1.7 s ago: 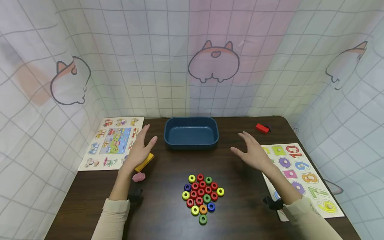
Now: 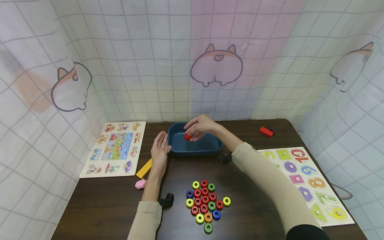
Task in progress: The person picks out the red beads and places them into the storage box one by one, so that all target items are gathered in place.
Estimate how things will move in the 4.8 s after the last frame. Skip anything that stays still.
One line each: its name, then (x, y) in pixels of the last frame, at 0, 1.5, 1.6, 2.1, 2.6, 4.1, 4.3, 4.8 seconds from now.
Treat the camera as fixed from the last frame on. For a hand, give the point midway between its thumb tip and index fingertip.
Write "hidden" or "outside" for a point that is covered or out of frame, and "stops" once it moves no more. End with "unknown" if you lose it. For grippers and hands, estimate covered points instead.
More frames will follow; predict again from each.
red ring bead: (188, 137) (179, 139) stops
red ring bead: (204, 184) (203, 183) (203, 183) (187, 141) stops
red ring bead: (205, 191) (205, 191) (205, 191) (205, 191) (205, 191) (204, 193) (204, 190) (197, 142)
right hand: (187, 131) (200, 177) (200, 176) (187, 138) (186, 134) (201, 184) (201, 180) (196, 136)

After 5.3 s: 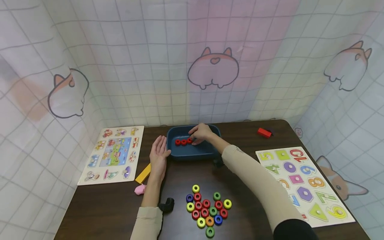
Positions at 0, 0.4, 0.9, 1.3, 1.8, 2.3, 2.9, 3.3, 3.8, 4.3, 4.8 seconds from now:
red ring bead: (197, 197) (197, 197) (197, 197) (197, 198) (195, 177) (195, 140) stops
red ring bead: (206, 203) (206, 203) (206, 203) (206, 203) (206, 203) (206, 203) (206, 203) (206, 203) (206, 203) (207, 205) (204, 179)
right hand: (189, 135) (191, 146) (195, 191) (195, 193) (192, 170) (194, 136) (196, 150) (202, 188) (202, 196) (203, 198) (201, 171)

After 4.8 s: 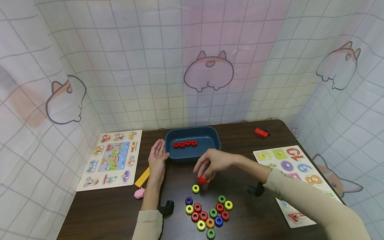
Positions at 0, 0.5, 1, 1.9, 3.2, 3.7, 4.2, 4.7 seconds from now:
red ring bead: (203, 180) (201, 142) (197, 142) stops
red ring bead: (197, 207) (197, 207) (197, 207) (197, 208) (184, 159) (178, 152) stops
right hand: (199, 172) (200, 138) (197, 139) (194, 199) (183, 153) (177, 148) (181, 152) (198, 198)

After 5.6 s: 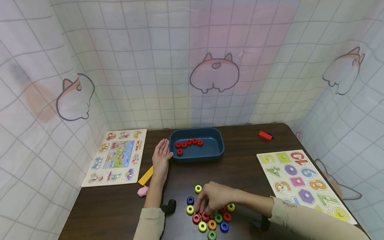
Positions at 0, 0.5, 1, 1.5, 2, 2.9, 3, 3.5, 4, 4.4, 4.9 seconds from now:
red ring bead: (206, 216) (192, 162) (185, 148) (184, 151) stops
red ring bead: (196, 219) (196, 219) (196, 219) (196, 219) (196, 219) (199, 221) (199, 220) (196, 194) (191, 150) stops
right hand: (202, 208) (190, 156) (184, 144) (184, 147) (193, 192) (196, 214) (196, 213) (193, 186) (189, 146) (190, 147) (207, 180)

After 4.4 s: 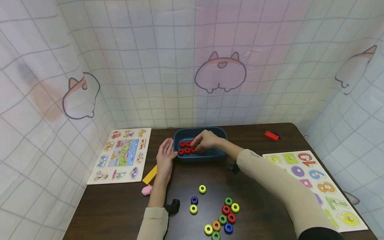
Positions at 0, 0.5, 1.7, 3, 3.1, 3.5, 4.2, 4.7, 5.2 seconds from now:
red ring bead: (226, 209) (226, 209) (225, 204) (199, 149) stops
red ring bead: (232, 218) (232, 218) (232, 218) (232, 218) (232, 218) (232, 218) (234, 223) (231, 217) (211, 167)
right hand: (194, 147) (212, 182) (222, 197) (198, 145) (199, 146) (216, 169) (229, 218) (227, 210) (210, 163)

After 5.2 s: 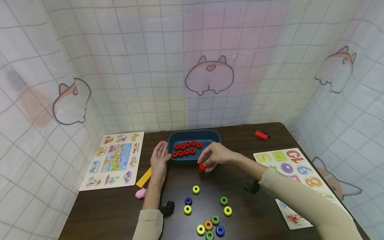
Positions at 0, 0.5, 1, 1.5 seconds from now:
red ring bead: (202, 167) (195, 153) (200, 148) (200, 149)
right hand: (201, 163) (195, 150) (200, 145) (201, 144)

